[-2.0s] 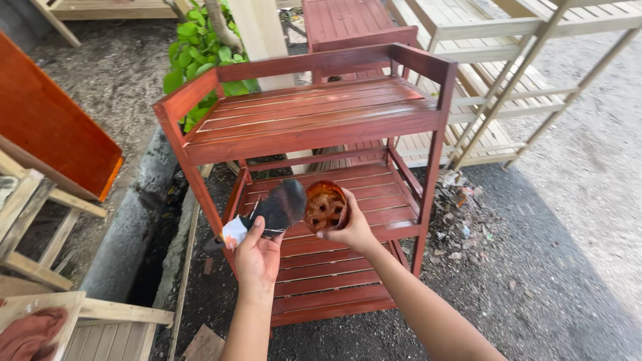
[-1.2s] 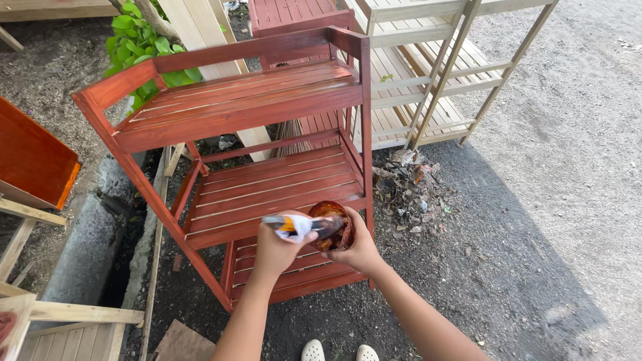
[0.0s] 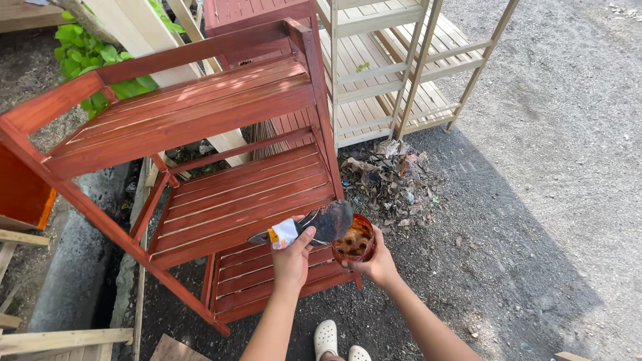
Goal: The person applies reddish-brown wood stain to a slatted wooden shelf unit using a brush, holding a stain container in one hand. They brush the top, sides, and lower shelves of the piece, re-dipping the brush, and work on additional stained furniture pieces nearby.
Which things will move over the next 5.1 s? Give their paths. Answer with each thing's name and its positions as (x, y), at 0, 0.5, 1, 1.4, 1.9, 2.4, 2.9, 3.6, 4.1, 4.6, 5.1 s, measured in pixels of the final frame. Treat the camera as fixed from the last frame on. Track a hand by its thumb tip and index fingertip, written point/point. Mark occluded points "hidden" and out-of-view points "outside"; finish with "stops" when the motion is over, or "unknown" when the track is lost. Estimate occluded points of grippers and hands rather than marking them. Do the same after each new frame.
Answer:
black paintbrush with white-wrapped handle: (304, 227) (315, 163) (333, 196) (314, 78) (325, 113) (337, 198) (348, 255) (356, 299) (360, 318) (300, 309) (271, 237)
cut plastic bottle cup of stain: (354, 242) (366, 214) (372, 209) (382, 210) (375, 211) (378, 239) (386, 268) (381, 303) (379, 320) (354, 292) (334, 258)
left hand: (311, 232)/(300, 219) (325, 160)/(316, 158) (336, 195)/(335, 183) (319, 84)/(315, 67) (332, 118)/(328, 106) (341, 200)/(341, 190) (350, 255)/(352, 248) (355, 301)/(361, 294) (358, 325)/(366, 311) (306, 314)/(301, 299) (276, 233)/(268, 233)
right hand: (344, 264)/(363, 224) (355, 231)/(378, 203) (359, 225)/(384, 200) (367, 224)/(392, 202) (362, 226)/(387, 201) (366, 253)/(389, 231) (375, 280)/(398, 262) (368, 312)/(391, 298) (366, 329)/(390, 315) (346, 306)/(363, 282) (325, 274)/(342, 250)

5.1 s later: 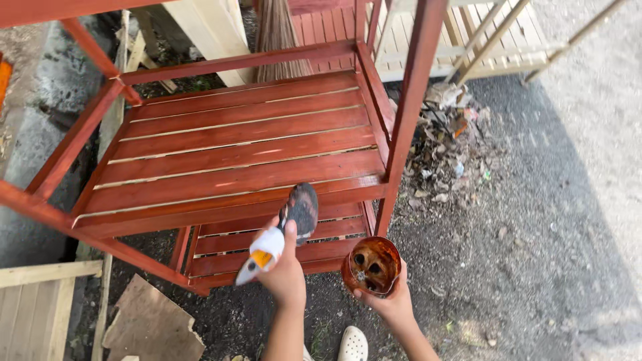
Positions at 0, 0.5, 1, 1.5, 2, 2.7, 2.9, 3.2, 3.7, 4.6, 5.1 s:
black paintbrush with white-wrapped handle: (282, 231) (326, 149) (113, 179) (249, 163) (378, 129) (110, 167) (102, 155) (238, 139) (371, 127) (122, 156) (197, 137)
cut plastic bottle cup of stain: (372, 268) (366, 243) (325, 242) (347, 258) (379, 254) (334, 239) (344, 245) (361, 248) (386, 254) (312, 223) (348, 233)
left hand: (291, 226)/(277, 222) (335, 142)/(329, 146) (124, 174)/(114, 169) (239, 168)/(236, 161) (387, 134)/(381, 125) (118, 170)/(113, 164) (102, 163)/(94, 160) (241, 147)/(236, 152) (383, 124)/(375, 128) (127, 159)/(119, 154) (196, 146)/(194, 140)
right hand: (357, 293)/(385, 254) (349, 266)/(380, 231) (309, 269)/(340, 228) (330, 283)/(363, 245) (352, 276)/(386, 247) (312, 264)/(354, 228) (320, 269)/(363, 234) (336, 273)/(381, 239) (359, 274)/(408, 245) (287, 249)/(332, 207) (321, 257)/(369, 220)

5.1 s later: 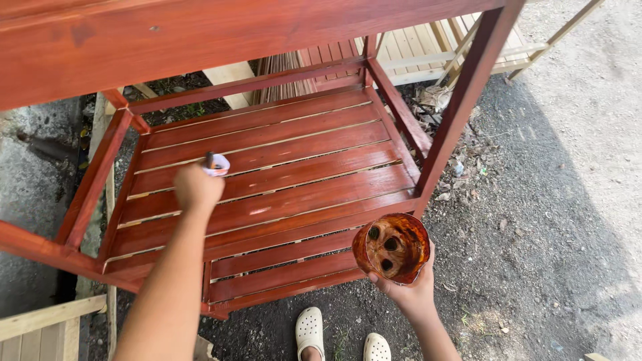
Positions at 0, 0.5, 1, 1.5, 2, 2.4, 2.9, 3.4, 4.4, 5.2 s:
black paintbrush with white-wrapped handle: (216, 165) (368, 129) (367, 129) (244, 155) (147, 175) (141, 175) (173, 160) (317, 126) (360, 116) (360, 113)
cut plastic bottle cup of stain: (392, 250) (422, 243) (405, 227) (383, 189) (362, 185) (378, 187) (385, 198) (395, 197) (413, 200) (414, 205)
left hand: (216, 174)/(213, 169) (373, 136)/(368, 132) (377, 128)/(367, 131) (251, 152)/(244, 149) (152, 176)/(145, 171) (141, 179)/(134, 175) (174, 165)/(171, 159) (314, 132)/(312, 127) (369, 116)/(362, 118) (370, 113)/(363, 112)
right hand: (371, 277)/(408, 234) (399, 267)/(438, 228) (385, 254)/(423, 212) (361, 214)/(401, 178) (342, 211)/(381, 177) (356, 211)/(396, 177) (364, 222)/(401, 189) (381, 225)/(409, 181) (401, 230)/(423, 187) (401, 236)/(427, 188)

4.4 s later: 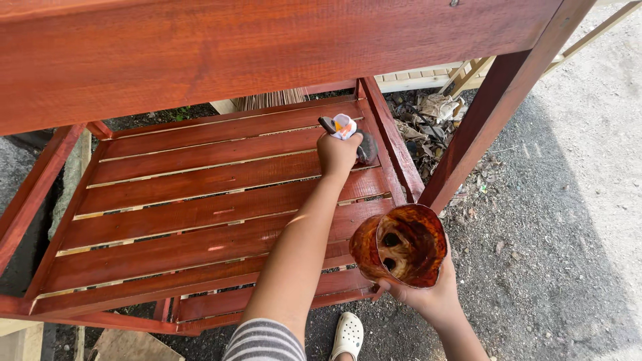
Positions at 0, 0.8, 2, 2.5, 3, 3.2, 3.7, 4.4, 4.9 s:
black paintbrush with white-wrapped handle: (349, 133) (349, 130) (349, 113) (146, 147) (238, 142) (259, 151) (122, 163) (144, 149) (257, 124)
cut plastic bottle cup of stain: (399, 247) (399, 253) (400, 236) (343, 197) (348, 209) (333, 207) (331, 205) (345, 222) (360, 220)
left hand: (359, 134)/(350, 136) (359, 132)/(352, 129) (355, 114)/(350, 107) (146, 144)/(136, 136) (239, 144)/(233, 139) (257, 152)/(257, 148) (125, 165)/(124, 157) (141, 156)/(135, 148) (264, 130)/(256, 127)
right hand: (382, 285)/(412, 230) (381, 292)/(417, 233) (372, 272)/(420, 227) (316, 229)/(362, 186) (324, 239)/(361, 204) (309, 240)/(343, 203) (306, 237)/(342, 197) (317, 259)/(371, 205) (336, 254)/(388, 203)

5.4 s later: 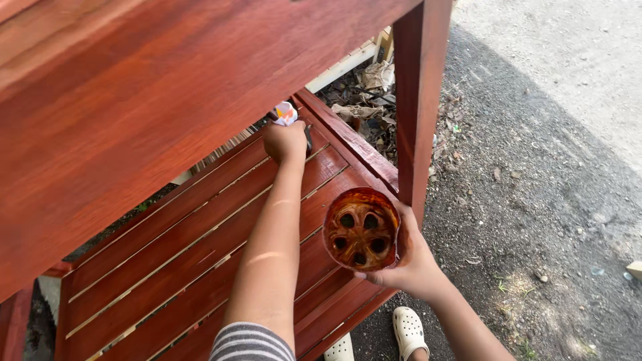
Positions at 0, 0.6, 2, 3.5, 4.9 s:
black paintbrush with white-wrapped handle: (288, 118) (249, 120) (210, 160) (266, 124) (176, 308)
cut plastic bottle cup of stain: (362, 230) (344, 215) (300, 200) (361, 218) (325, 244)
left hand: (299, 124)/(289, 122) (261, 112)/(253, 111) (212, 165)/(210, 161) (269, 125)/(267, 121) (172, 311)/(169, 305)
right hand: (359, 276)/(382, 199) (336, 259)/(356, 187) (302, 243)/(303, 171) (359, 268)/(372, 183) (334, 300)/(328, 211)

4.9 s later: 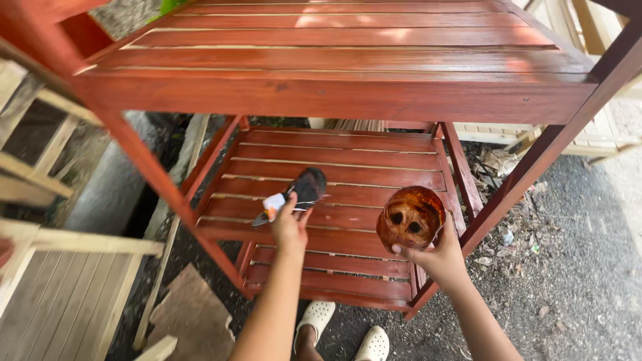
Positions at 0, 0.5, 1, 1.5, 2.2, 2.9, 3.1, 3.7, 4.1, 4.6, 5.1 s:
black paintbrush with white-wrapped handle: (292, 197) (278, 225) (309, 253) (282, 265) (165, 220) (156, 158) (172, 150) (210, 185) (209, 185) (208, 186) (200, 177)
cut plastic bottle cup of stain: (411, 221) (378, 227) (333, 236) (282, 228) (251, 233) (246, 218) (241, 212) (245, 204) (241, 201) (250, 199) (254, 193)
left hand: (292, 196)/(288, 192) (278, 226)/(274, 213) (309, 256)/(314, 251) (277, 271)/(276, 259) (155, 215)/(168, 203) (163, 151)/(165, 150) (185, 157)/(190, 145) (209, 168)/(212, 151) (215, 144)/(215, 131) (186, 173)/(192, 171) (199, 184)/(192, 171)
right hand: (395, 248)/(425, 207) (370, 259)/(390, 209) (315, 279)/(329, 210) (269, 276)/(296, 218) (235, 267)/(268, 212) (222, 241)/(265, 208) (217, 233)/(260, 200) (221, 223)/(264, 192) (219, 220)/(263, 189) (227, 221)/(268, 187) (232, 214)/(270, 182)

